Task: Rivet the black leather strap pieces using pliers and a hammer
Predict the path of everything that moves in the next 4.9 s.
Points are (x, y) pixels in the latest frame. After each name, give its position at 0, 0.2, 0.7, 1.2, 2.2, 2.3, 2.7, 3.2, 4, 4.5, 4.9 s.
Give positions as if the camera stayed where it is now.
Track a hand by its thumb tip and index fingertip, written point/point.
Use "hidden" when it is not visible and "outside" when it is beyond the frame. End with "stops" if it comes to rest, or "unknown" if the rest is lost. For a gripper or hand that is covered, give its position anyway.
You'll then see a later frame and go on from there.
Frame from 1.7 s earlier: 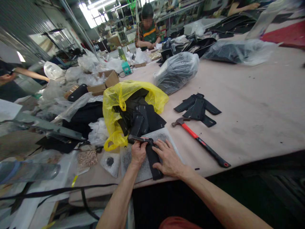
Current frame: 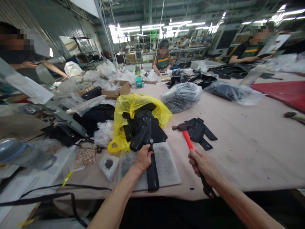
red and black claw hammer: (194, 156) (204, 134) (187, 152) (192, 150) (192, 157) (192, 157) (192, 157) (192, 157) (192, 157) (192, 157) (187, 160)
metal riveting pliers: (151, 146) (152, 145) (152, 147) (151, 145) (141, 145) (142, 150) (141, 150) (141, 154) (146, 156) (150, 157) (152, 155)
black leather strap piece: (152, 170) (152, 170) (152, 170) (152, 170) (153, 168) (153, 168) (152, 163) (150, 152) stops
left hand: (150, 151)/(152, 149) (150, 151)/(152, 148) (150, 151)/(153, 149) (150, 151)/(152, 149) (146, 150)/(147, 149) (146, 154)/(148, 152) (146, 154)/(148, 153) (147, 160)/(150, 158) (150, 160)/(153, 158) stops
right hand: (191, 148)/(191, 155) (194, 140)/(198, 147) (183, 152)/(192, 157) (189, 153)/(195, 158) (153, 177)/(152, 161) (152, 178)/(152, 161) (155, 184)/(152, 166) (156, 169)/(155, 155) (157, 166)/(156, 155) (176, 159)/(176, 152) (184, 161)/(183, 158)

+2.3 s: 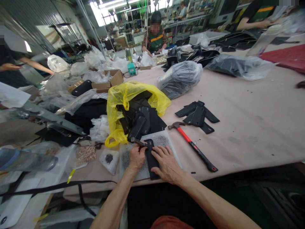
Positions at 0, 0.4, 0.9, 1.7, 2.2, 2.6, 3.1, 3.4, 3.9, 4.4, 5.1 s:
red and black claw hammer: (192, 144) (192, 144) (192, 144) (192, 144) (192, 144) (187, 147) (194, 144) (209, 132) (189, 147) (192, 146) (196, 150)
metal riveting pliers: (140, 142) (139, 143) (139, 147) (144, 148) (149, 149) (150, 146) (151, 146) (151, 146) (151, 147) (149, 146) (148, 145)
black leather strap piece: (152, 159) (151, 155) (149, 143) (150, 142) stops
left hand: (144, 146)/(146, 144) (144, 147)/(146, 145) (146, 152)/(148, 149) (149, 152)/(152, 149) (150, 152)/(153, 148) (150, 153)/(152, 151) (150, 153)/(153, 151) (150, 153)/(153, 151) (150, 153)/(153, 151) (150, 152)/(152, 150) (150, 149)/(151, 147)
right hand: (152, 169)/(151, 152) (156, 174)/(151, 157) (155, 159)/(154, 146) (156, 157)/(154, 146) (175, 148)/(175, 140) (183, 148)/(183, 146) (185, 148)/(191, 153) (194, 143)/(195, 149) (191, 148)/(197, 153) (187, 147)/(187, 142) (155, 158)/(153, 148)

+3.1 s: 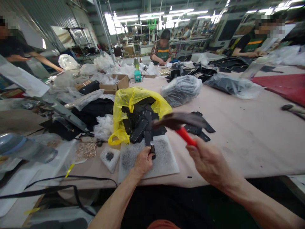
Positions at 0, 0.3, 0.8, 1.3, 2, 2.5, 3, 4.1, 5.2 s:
red and black claw hammer: (194, 145) (208, 134) (190, 147) (190, 152) (194, 156) stops
metal riveting pliers: (152, 148) (152, 147) (152, 148) (151, 147) (149, 146) (141, 145) stops
left hand: (151, 154)/(154, 152) (151, 154)/(154, 152) (151, 154)/(154, 152) (151, 153)/(153, 151) (151, 150)/(152, 148) (145, 149)/(146, 149) (145, 153)/(148, 151) stops
right hand: (187, 146)/(192, 152) (196, 141)/(196, 147) (193, 145)/(197, 152) (186, 151)/(186, 147) (155, 159)/(153, 149) (154, 159)/(153, 150) (156, 149)/(154, 147) (165, 149)/(165, 147) (181, 167)/(181, 167)

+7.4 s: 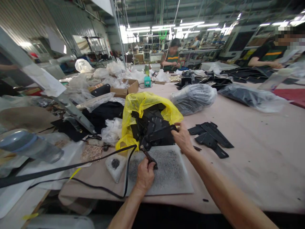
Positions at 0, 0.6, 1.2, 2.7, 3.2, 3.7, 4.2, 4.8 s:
metal riveting pliers: (149, 157) (147, 156) (155, 151) (151, 150) (158, 161) (155, 150) (155, 150) (160, 152)
black leather strap piece: (164, 131) (165, 173) (164, 175) (164, 175) (164, 178) stops
black leather strap piece: (158, 135) (163, 141) stops
left hand: (152, 163)/(153, 162) (152, 162)/(153, 162) (156, 155)/(158, 153) (155, 155)/(157, 154) (155, 158)/(159, 157) (158, 154)/(161, 153) (159, 154)/(161, 153) (160, 156)/(163, 155)
right hand: (173, 132)/(174, 126) (168, 196)/(168, 183) (166, 201)/(163, 184) (165, 173)/(165, 157) (165, 179)/(162, 161) (163, 178)/(164, 160) stops

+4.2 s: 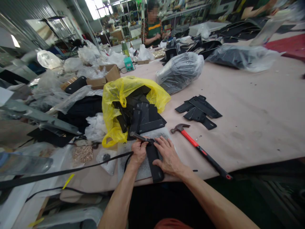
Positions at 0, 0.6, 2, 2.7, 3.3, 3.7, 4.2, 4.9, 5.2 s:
red and black claw hammer: (198, 147) (198, 147) (223, 110) (196, 128) (198, 142) stops
metal riveting pliers: (142, 138) (147, 138) (151, 135) (150, 136) (149, 138) (145, 138) (139, 140) stops
black leather strap piece: (154, 161) (156, 162) (154, 162) (154, 162) (154, 162) (154, 161) (154, 161) (150, 149) (151, 149)
right hand: (154, 161)/(153, 144) (154, 161)/(152, 144) (197, 127)/(200, 133) (189, 132)/(197, 138) (161, 169)/(157, 151) (159, 174)/(155, 153) (158, 177)/(155, 154) (153, 167)/(152, 147) (155, 167)/(153, 149)

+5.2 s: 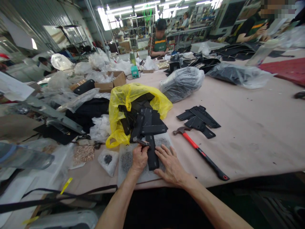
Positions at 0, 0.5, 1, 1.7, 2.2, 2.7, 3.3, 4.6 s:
metal riveting pliers: (142, 142) (147, 151) (145, 141) stops
black leather strap piece: (152, 152) (158, 164) stops
left hand: (146, 145)/(148, 143) (151, 154)/(153, 152) (152, 145)/(153, 143) stops
right hand: (156, 170)/(155, 152) (159, 173)/(156, 158) (160, 174)/(157, 157) stops

